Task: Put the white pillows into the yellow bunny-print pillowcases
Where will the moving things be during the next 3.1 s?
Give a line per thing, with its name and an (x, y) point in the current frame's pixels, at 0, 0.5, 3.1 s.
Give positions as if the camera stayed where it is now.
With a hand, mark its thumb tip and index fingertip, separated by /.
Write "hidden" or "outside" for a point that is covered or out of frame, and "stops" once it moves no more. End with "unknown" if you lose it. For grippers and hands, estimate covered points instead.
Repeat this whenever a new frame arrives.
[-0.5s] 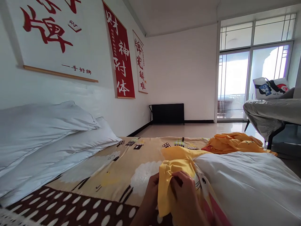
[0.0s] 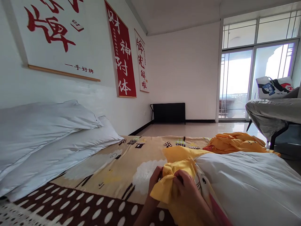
yellow bunny-print pillowcase: (182, 173) (185, 178) (184, 186)
left hand: (166, 169)/(167, 175) (176, 180)/(177, 174) (169, 172)/(168, 172)
right hand: (175, 178)/(175, 182) (178, 170)/(179, 175) (173, 181)/(174, 181)

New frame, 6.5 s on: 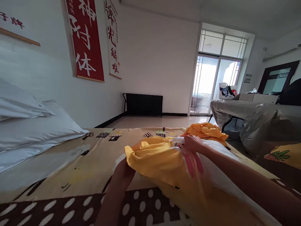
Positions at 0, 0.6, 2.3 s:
yellow bunny-print pillowcase: (172, 173) (176, 168) (176, 165)
white pillow: (221, 173) (220, 170) (219, 165)
left hand: (138, 154)/(139, 148) (156, 157)/(157, 155) unknown
right hand: (182, 146)/(184, 146) (157, 160)/(160, 163) (162, 161)/(165, 166)

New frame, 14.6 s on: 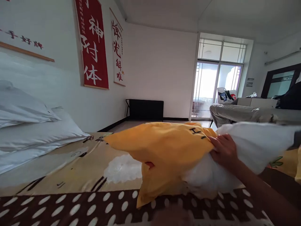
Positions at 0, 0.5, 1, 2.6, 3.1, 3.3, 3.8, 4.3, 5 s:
yellow bunny-print pillowcase: (162, 154) (170, 165) (168, 162) (163, 168) (159, 166) (159, 168) (163, 170) (167, 166) (169, 159)
white pillow: (230, 154) (226, 167) (216, 161) (214, 171) (210, 168) (212, 169) (216, 172) (220, 170) (222, 168)
right hand: (208, 145)/(204, 139) (209, 159)/(204, 152) (174, 144)/(165, 137) (156, 157)/(151, 158) (153, 154)/(149, 155) (152, 157)/(151, 158) (148, 169)/(147, 173) (160, 153)/(160, 155) (154, 152)/(153, 157)

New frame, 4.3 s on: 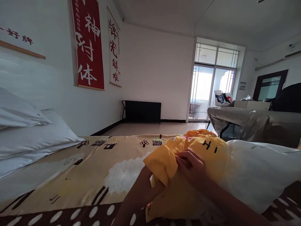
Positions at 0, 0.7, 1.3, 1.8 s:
yellow bunny-print pillowcase: (186, 173) (187, 165) (182, 169) (178, 173)
white pillow: (247, 176) (249, 173) (257, 176) (257, 176)
left hand: (162, 180)/(163, 167) (164, 167)/(161, 169) (150, 156)/(150, 153) (144, 156)/(144, 154)
right hand: (178, 159)/(178, 161) (171, 158)/(170, 163) (186, 132)/(190, 141) (166, 147)/(164, 143)

